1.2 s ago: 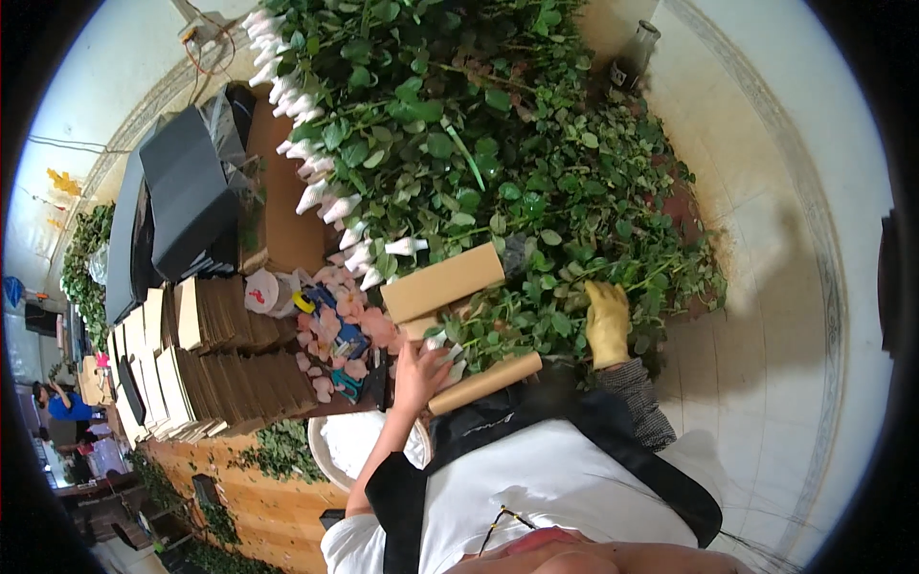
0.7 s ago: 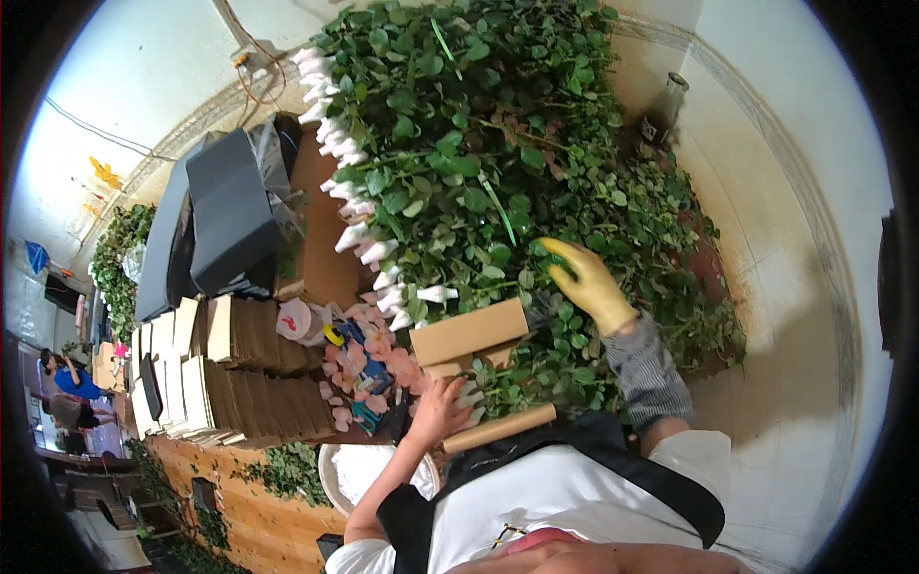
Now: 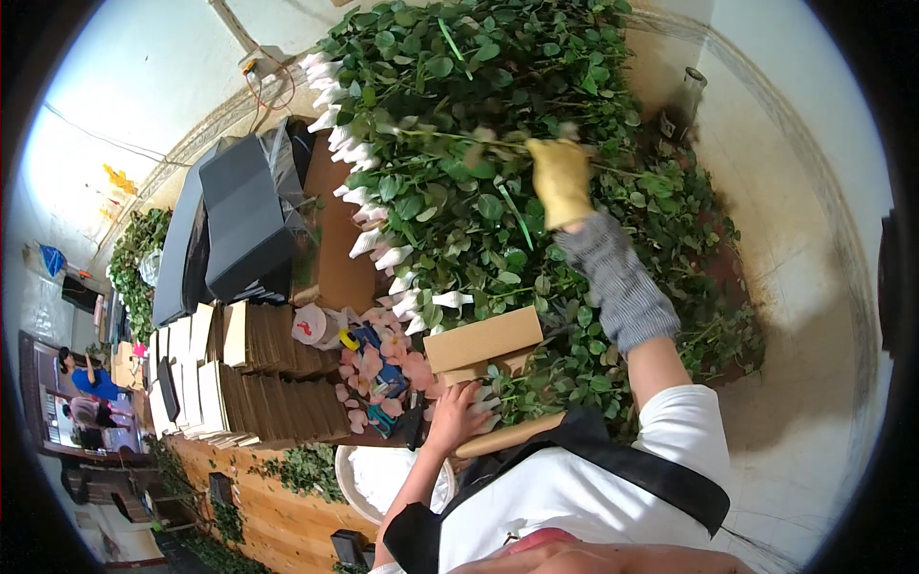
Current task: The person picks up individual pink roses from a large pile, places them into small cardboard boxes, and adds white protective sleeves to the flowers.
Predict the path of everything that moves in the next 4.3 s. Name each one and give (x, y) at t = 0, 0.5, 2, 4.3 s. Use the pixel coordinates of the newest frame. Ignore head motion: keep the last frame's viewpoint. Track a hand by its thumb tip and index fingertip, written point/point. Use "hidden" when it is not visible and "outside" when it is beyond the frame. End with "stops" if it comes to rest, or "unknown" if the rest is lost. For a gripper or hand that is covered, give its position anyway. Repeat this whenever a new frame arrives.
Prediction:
long-stemmed rose with white sleeve: (491, 143) (547, 350) hidden hidden
right hand: (539, 158)/(527, 151) (620, 335)/(609, 326) (502, 195)/(498, 184) (791, 417)/(795, 410)

